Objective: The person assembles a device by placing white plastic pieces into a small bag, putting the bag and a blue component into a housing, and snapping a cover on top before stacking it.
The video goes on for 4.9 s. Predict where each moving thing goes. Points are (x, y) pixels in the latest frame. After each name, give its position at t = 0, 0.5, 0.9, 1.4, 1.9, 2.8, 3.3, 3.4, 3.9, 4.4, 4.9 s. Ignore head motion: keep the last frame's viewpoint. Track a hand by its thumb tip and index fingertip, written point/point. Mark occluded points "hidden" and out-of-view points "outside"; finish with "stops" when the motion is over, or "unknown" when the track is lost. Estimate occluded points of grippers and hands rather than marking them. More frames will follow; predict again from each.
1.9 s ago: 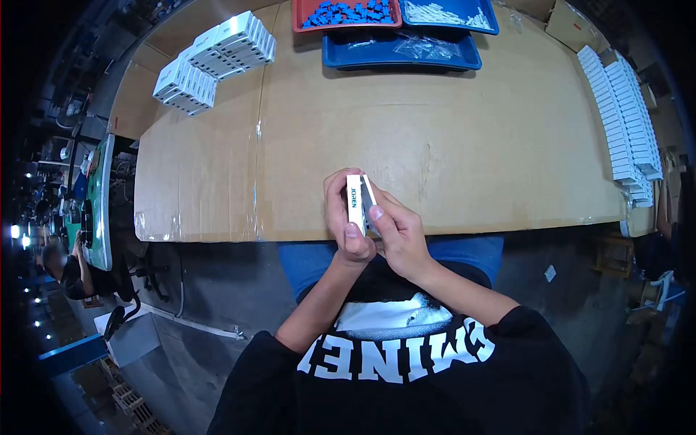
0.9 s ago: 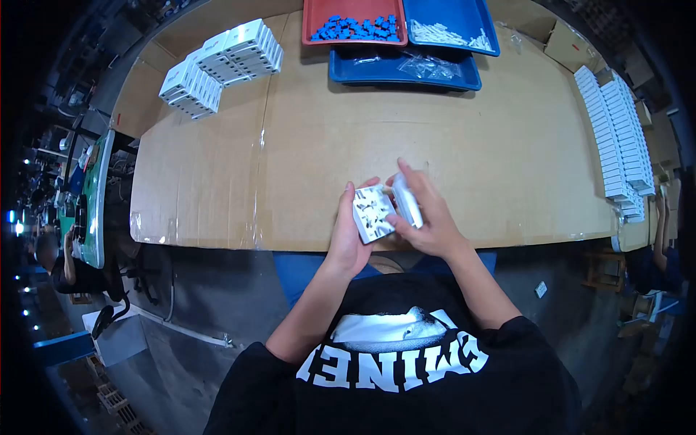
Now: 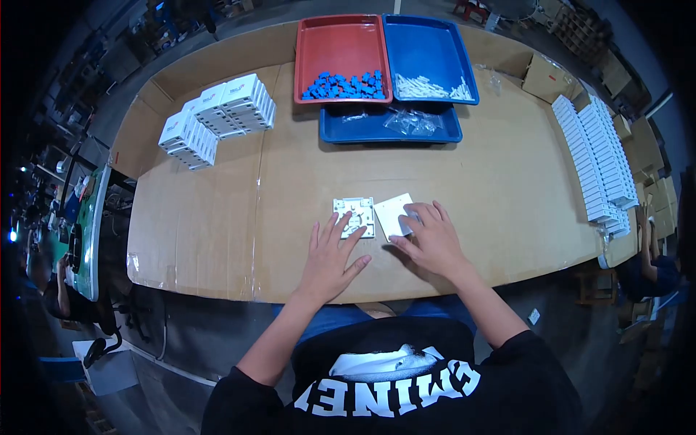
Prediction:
small clear plastic bag: hidden (396, 120) (404, 120) (378, 225) (373, 232) (382, 232) (380, 243) (369, 246) (371, 243) (375, 257) (388, 260)
left hand: (368, 259)/(362, 230) (366, 264)/(353, 232) (351, 251)/(339, 229) (364, 222)/(365, 219) (359, 228)/(364, 229) (383, 252)/(378, 244) (372, 247)/(373, 244) (356, 238)/(366, 238) (364, 242)/(359, 229) (386, 268)/(382, 242) (394, 271)/(392, 249)
right hand: (395, 242)/(406, 220) (383, 125)/(400, 117) (420, 129)/(419, 125) (394, 227)/(395, 211) (391, 239)/(388, 229) (393, 241)/(388, 240) (394, 240)/(392, 232) (391, 247)/(387, 239) (389, 242)/(380, 238) (388, 251)/(382, 241) (394, 258)/(384, 262)

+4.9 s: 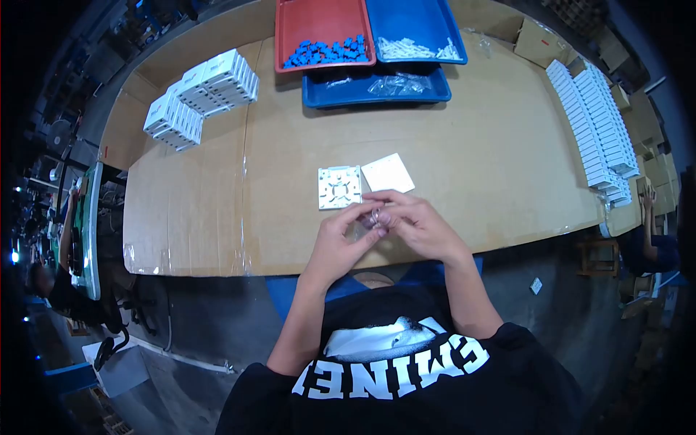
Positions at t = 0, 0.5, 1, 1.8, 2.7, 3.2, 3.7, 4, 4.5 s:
small clear plastic bag: (376, 220) (383, 234) (362, 223) (364, 215) (365, 216) (362, 216) (365, 181) (371, 188) (371, 204)
small thin translucent piece: hidden hidden hidden hidden (438, 51) (439, 22) (392, 141) (378, 167) (372, 184)
left hand: (384, 232)/(381, 208) (377, 222)/(392, 230) (349, 202)/(380, 213) (351, 196)/(382, 206) (350, 197)/(382, 207) (346, 197)/(378, 204) (350, 159)/(379, 162) (357, 164)/(385, 172) (355, 179)/(385, 183)
right hand: (382, 216)/(372, 222) (386, 220)/(380, 235) (453, 51)/(452, 50) (437, 45)/(439, 43) (446, 55)/(445, 54) (444, 19)/(442, 20) (398, 143)/(394, 134) (386, 164)/(383, 159) (371, 166)/(368, 187)

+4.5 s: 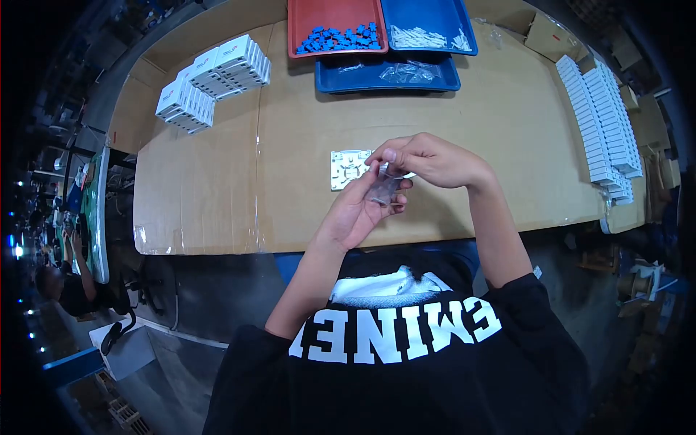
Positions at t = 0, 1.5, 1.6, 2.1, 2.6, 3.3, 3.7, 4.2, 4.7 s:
small clear plastic bag: (383, 188) (373, 201) (372, 202) (374, 199) (376, 205) (373, 219) (375, 210) (374, 205) (377, 204)
small white plastic piece: hidden (442, 37) (441, 36) (424, 75) (384, 192) (375, 210) (371, 219) (372, 216) (375, 214)
left hand: (368, 164)/(396, 169) (358, 185)/(389, 191) (358, 184)/(389, 191) (357, 188)/(386, 188) (363, 188)/(389, 191) (365, 197)/(385, 196) (363, 195)/(385, 195) (359, 191)/(391, 195) (363, 189)/(392, 191)
right hand: (385, 153)/(380, 172) (445, 38)/(446, 37) (443, 36)/(446, 36) (433, 78)/(429, 74) (394, 186)/(393, 183) (370, 206)/(368, 212) (371, 197)/(371, 207) (392, 152)/(380, 160) (463, 40)/(462, 37)

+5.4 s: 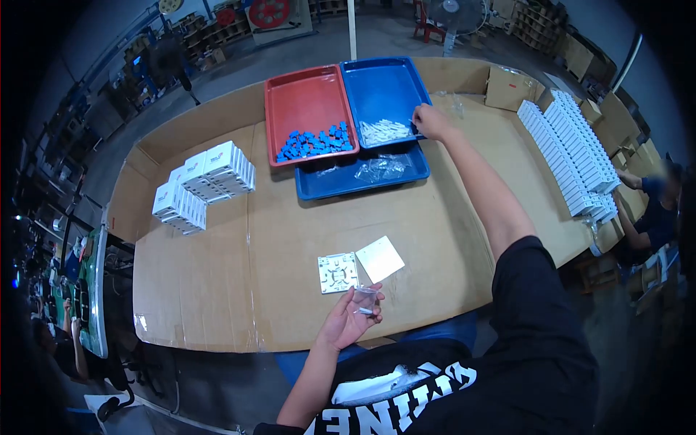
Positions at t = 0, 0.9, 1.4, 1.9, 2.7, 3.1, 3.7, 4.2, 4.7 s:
small slim greyish piece: (413, 121) (394, 243) (378, 284) (364, 302) hidden hidden hidden hidden hidden
small white plastic piece: hidden hidden hidden hidden hidden hidden (401, 124) (401, 112) (407, 100)
right hand: (416, 120)/(415, 121) (398, 243)/(393, 237) (376, 293)/(371, 289) (374, 300)/(368, 301) (359, 297)/(359, 303) (375, 210)/(370, 214) (407, 124)/(402, 122) (403, 116)/(402, 112) (410, 103)/(403, 104)

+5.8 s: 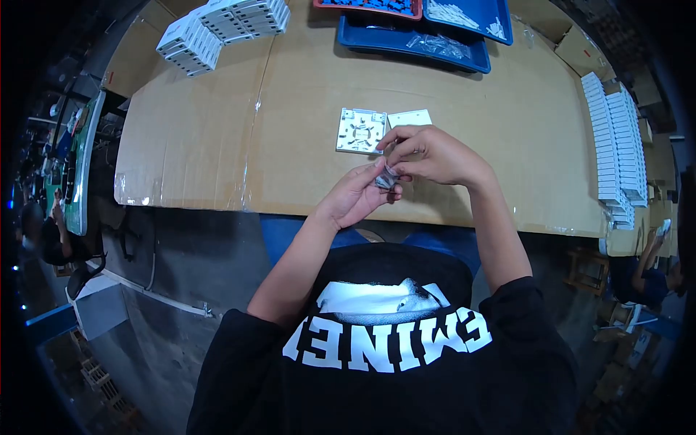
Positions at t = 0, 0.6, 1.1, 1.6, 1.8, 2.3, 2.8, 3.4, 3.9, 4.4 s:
small clear plastic bag: (386, 176) (385, 174) (386, 174) (386, 170) (389, 171) (390, 171) (391, 169) (391, 171) (418, 168) (390, 165)
thin translucent plastic stick: hidden hidden hidden hidden hidden hidden (466, 10) outside (557, 25) (425, 141)
left hand: (376, 158)/(401, 164) (374, 156)/(399, 160) (374, 158)/(399, 161) (372, 152)/(404, 159) (375, 154)/(405, 161) (379, 154)/(407, 162) (379, 155)/(408, 162) (380, 155)/(409, 162) (413, 152)/(431, 153) (374, 145)/(405, 149)
right hand: (396, 169)/(390, 166) (389, 155)/(382, 165) (385, 156)/(378, 168) (421, 102)/(410, 105) (471, 39)/(467, 35) (476, 19)/(474, 17) (470, 14)/(470, 11) (496, 1)/outside (563, 45)/(555, 34) (444, 143)/(440, 131)

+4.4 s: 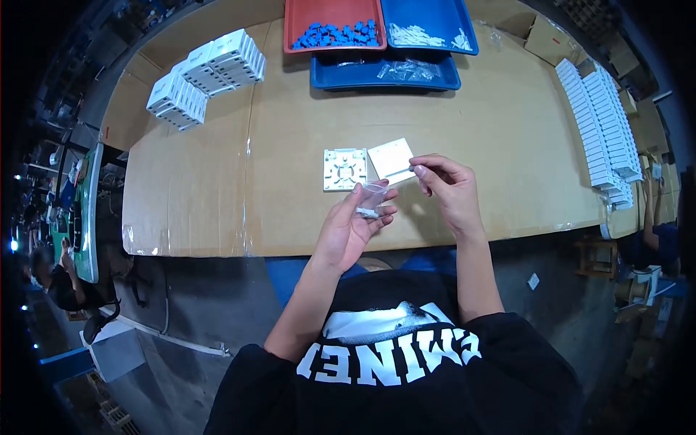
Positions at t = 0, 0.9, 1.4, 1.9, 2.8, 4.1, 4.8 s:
small clear plastic bag: (371, 200) (375, 222) (379, 202) (377, 207) (379, 210) stops
left hand: (353, 185)/(383, 183) (368, 200)/(390, 207) (373, 203)/(371, 197) (368, 201)/(366, 194) (366, 202)/(366, 195) (373, 209)/(370, 202) (372, 209)/(372, 203)
right hand: (417, 172)/(412, 161) (389, 220)/(386, 217) (382, 201)/(385, 179) (389, 197)/(386, 192) (390, 198)/(387, 193) (381, 206)/(378, 202) (381, 205)/(379, 202)

